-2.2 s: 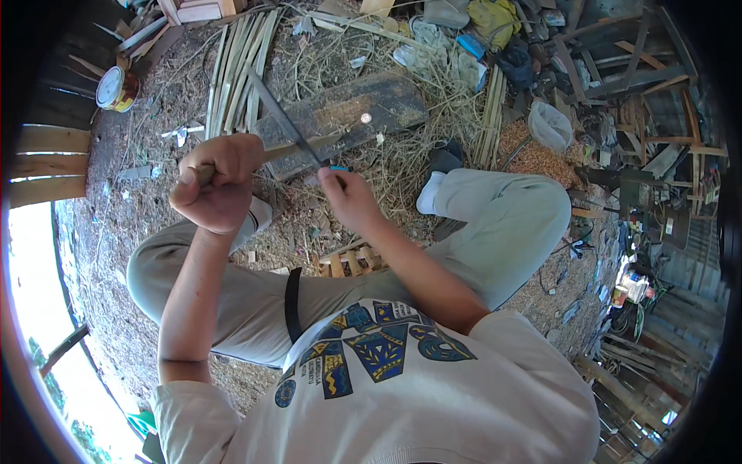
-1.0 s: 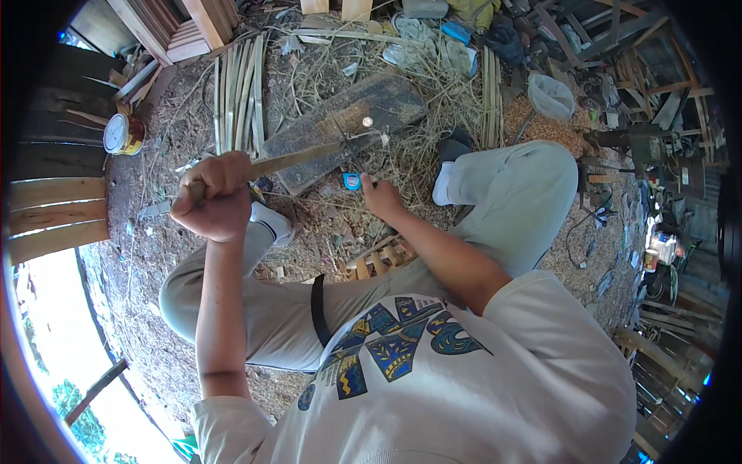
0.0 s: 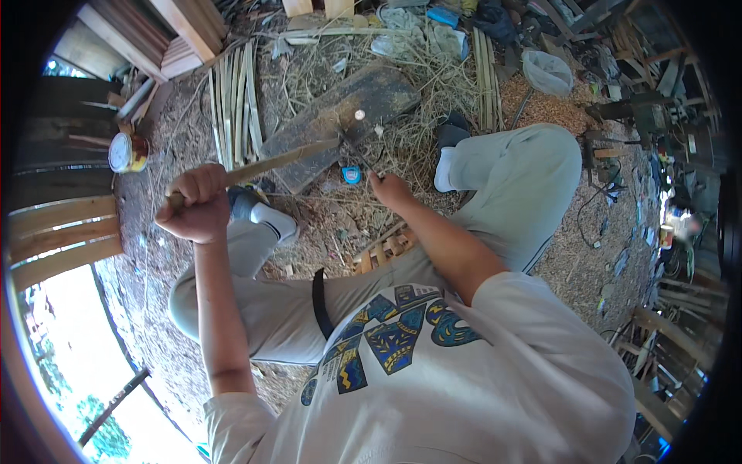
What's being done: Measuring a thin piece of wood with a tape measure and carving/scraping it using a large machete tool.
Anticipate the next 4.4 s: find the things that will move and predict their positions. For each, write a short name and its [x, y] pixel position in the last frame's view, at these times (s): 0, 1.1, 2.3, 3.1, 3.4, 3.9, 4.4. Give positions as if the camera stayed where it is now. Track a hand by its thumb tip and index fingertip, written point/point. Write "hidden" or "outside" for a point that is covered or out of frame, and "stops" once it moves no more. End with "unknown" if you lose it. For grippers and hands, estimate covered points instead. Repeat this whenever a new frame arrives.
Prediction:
thin flat bamboo strip: [262, 167] [251, 170] [244, 170] [260, 175] [266, 186] [275, 184] [275, 182]
machete with black handle: [359, 159] [267, 163] [314, 142] [303, 162] [296, 174] [269, 182] [294, 167]
left hand: [159, 205]/[189, 204] [159, 205]/[189, 207] [160, 190]/[195, 190] [161, 203]/[200, 205] [178, 215]/[217, 220] [192, 219]/[229, 225] [183, 213]/[216, 212]
right hand: [362, 170]/[373, 193] [294, 173]/[312, 190] [327, 160]/[343, 186] [327, 186]/[344, 197] [323, 186]/[337, 202] [305, 196]/[319, 207] [316, 189]/[332, 204]

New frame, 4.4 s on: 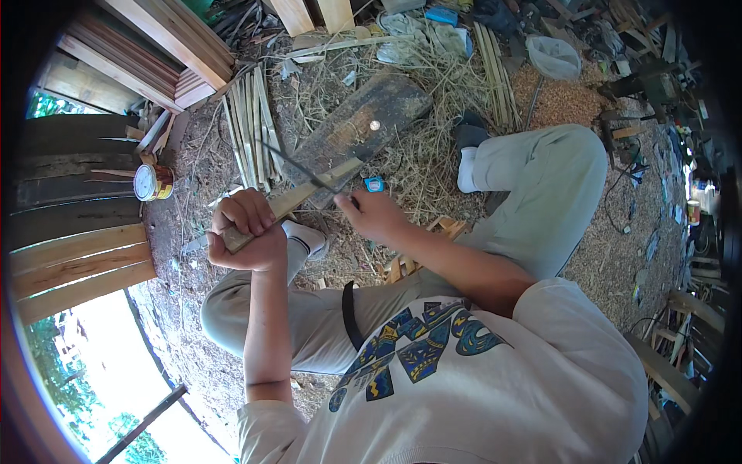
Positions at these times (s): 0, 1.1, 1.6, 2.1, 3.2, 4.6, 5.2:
thin flat bamboo strip: [296, 197] [310, 184] [299, 186] [296, 192] [294, 185] [286, 174] [281, 168]
machete with black handle: [317, 181] [319, 177] [339, 175] [330, 176] [327, 159] [348, 164] [365, 164]
left hand: [208, 232]/[241, 228] [221, 217]/[261, 216] [209, 215]/[243, 213] [208, 226]/[241, 222] [206, 209]/[239, 209] [211, 192]/[240, 201] [192, 161]/[225, 174]
right hand: [340, 200]/[357, 214] [351, 199]/[359, 214] [355, 190]/[365, 202] [347, 193]/[361, 212] [346, 176]/[355, 197] [367, 178]/[380, 203] [377, 178]/[392, 202]

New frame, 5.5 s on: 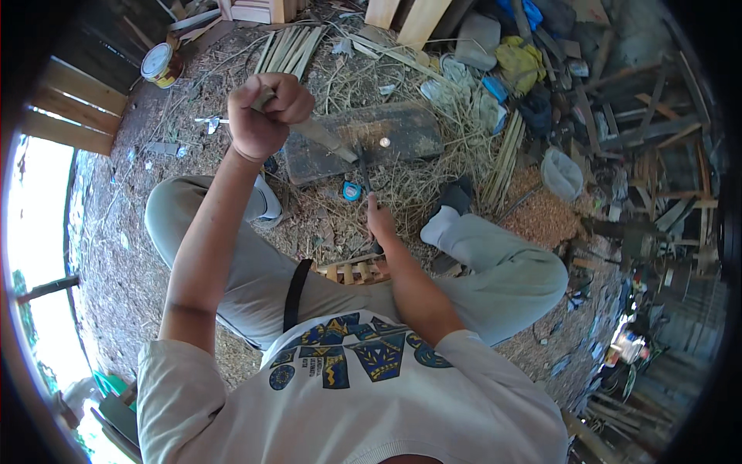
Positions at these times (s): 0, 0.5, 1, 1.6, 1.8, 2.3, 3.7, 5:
thin flat bamboo strip: [313, 130] [307, 127] [304, 143] [280, 128] [287, 126] [288, 124] [297, 126] [390, 20]
machete with black handle: [365, 177] [363, 165] [352, 155] [336, 139] [341, 142] [340, 138] [355, 178] [524, 54]
left hand: [246, 79]/[263, 109] [271, 83]/[268, 112] [284, 104]/[273, 127] [251, 78]/[250, 110] [250, 79]/[250, 110] [253, 74]/[254, 106] [231, 62]/[240, 86] [190, 56]/[206, 56]
right hand: [370, 193]/[369, 218] [369, 179]/[367, 205] [357, 179]/[355, 205] [348, 167]/[348, 194] [348, 171]/[346, 197] [347, 169]/[344, 196] [360, 191]/[365, 220] [509, 36]/[503, 44]

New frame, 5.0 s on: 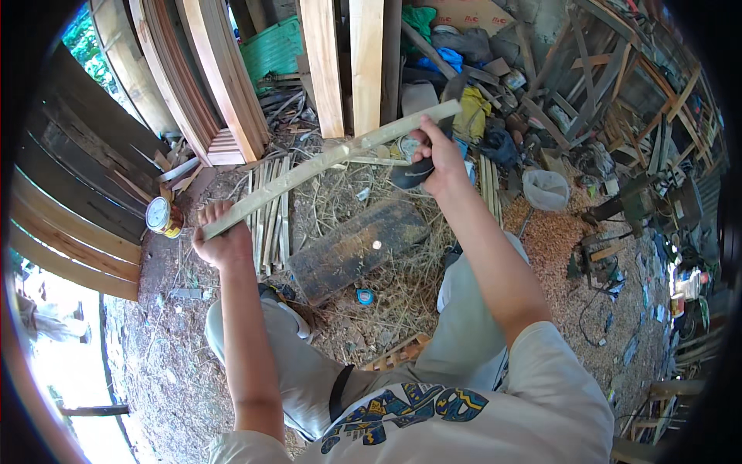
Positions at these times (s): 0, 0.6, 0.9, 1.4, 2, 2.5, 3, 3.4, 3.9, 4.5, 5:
thin flat bamboo strip: [325, 160] [373, 137] [317, 191] [297, 190] [280, 203] [290, 228] [314, 248] [327, 256] [323, 265] [318, 265] [315, 257]
machete with black handle: [442, 125] [409, 95] [324, 133] [319, 143] [322, 160] [309, 231] [330, 248] [334, 269] [314, 270] [316, 272] [313, 258]
left hand: [192, 228]/[204, 227] [289, 171]/[287, 160] [293, 152]/[286, 139] [278, 157]/[272, 151] [254, 172]/[258, 168] [276, 205]/[277, 199] [256, 240]/[291, 238] [270, 268]/[299, 256] [269, 285]/[297, 273] [265, 278]/[295, 272] [250, 276]/[279, 278]
right hand: [422, 119]/[422, 126] [373, 115]/[393, 116] [311, 166]/[326, 160] [315, 158]/[323, 146] [327, 187]/[326, 152] [317, 260]/[322, 226] [346, 288]/[357, 278] [349, 296]/[361, 293] [343, 300]/[352, 300] [352, 299]/[359, 299] [332, 285]/[352, 296]

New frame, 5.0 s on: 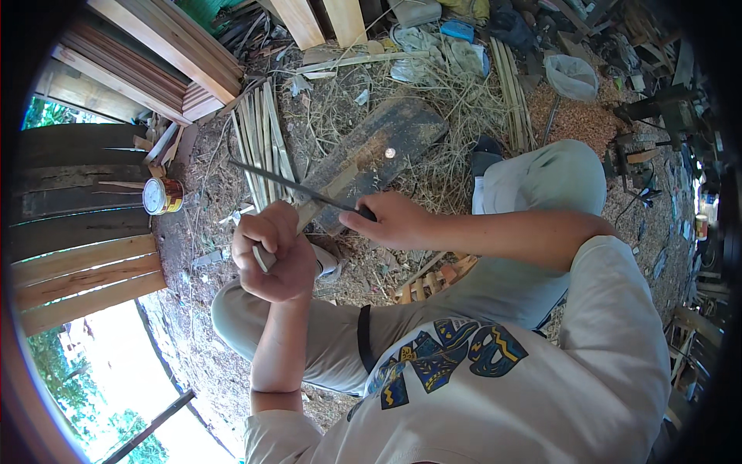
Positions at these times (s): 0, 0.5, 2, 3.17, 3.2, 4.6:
thin flat bamboo strip: [307, 211] [313, 213] [249, 195] [249, 223] [257, 217] [247, 204]
machete with black handle: [315, 195] [332, 193] [294, 175] [348, 179] [361, 177] [286, 192]
left hand: [228, 270]/[269, 252] [260, 260]/[281, 263] [192, 191]/[212, 197] [201, 229]/[220, 233] [203, 227]/[220, 231] [181, 205]/[198, 209]
right hand: [345, 224]/[373, 229] [358, 200]/[386, 219] [322, 200]/[344, 225] [356, 197]/[378, 214] [358, 194]/[380, 212] [318, 212]/[333, 227]

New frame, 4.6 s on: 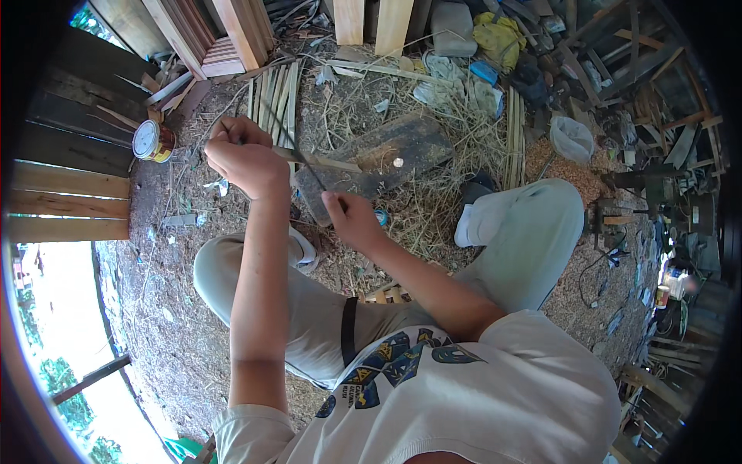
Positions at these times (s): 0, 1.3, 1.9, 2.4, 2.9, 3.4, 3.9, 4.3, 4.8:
thin flat bamboo strip: [290, 155] [335, 138] [332, 135] [321, 145] [312, 144] [309, 137] [310, 131] [326, 130] [325, 127]
machete with black handle: [306, 166] [380, 183] [386, 191] [335, 153] [369, 177] [384, 179] [315, 135] [379, 179] [315, 131]
left hand: [219, 131]/[236, 142] [291, 100]/[289, 114] [261, 102]/[268, 121] [243, 112]/[260, 129] [246, 109]/[255, 123] [231, 106]/[242, 110] [244, 97]/[254, 103] [270, 90]/[283, 90] [271, 99]/[283, 99]
right hand: [334, 193]/[338, 214] [382, 198]/[392, 228] [387, 207]/[397, 232] [352, 179]/[356, 209] [375, 192]/[377, 221] [381, 191]/[387, 218] [334, 165]/[346, 196] [383, 195]/[388, 223] [335, 165]/[344, 201]

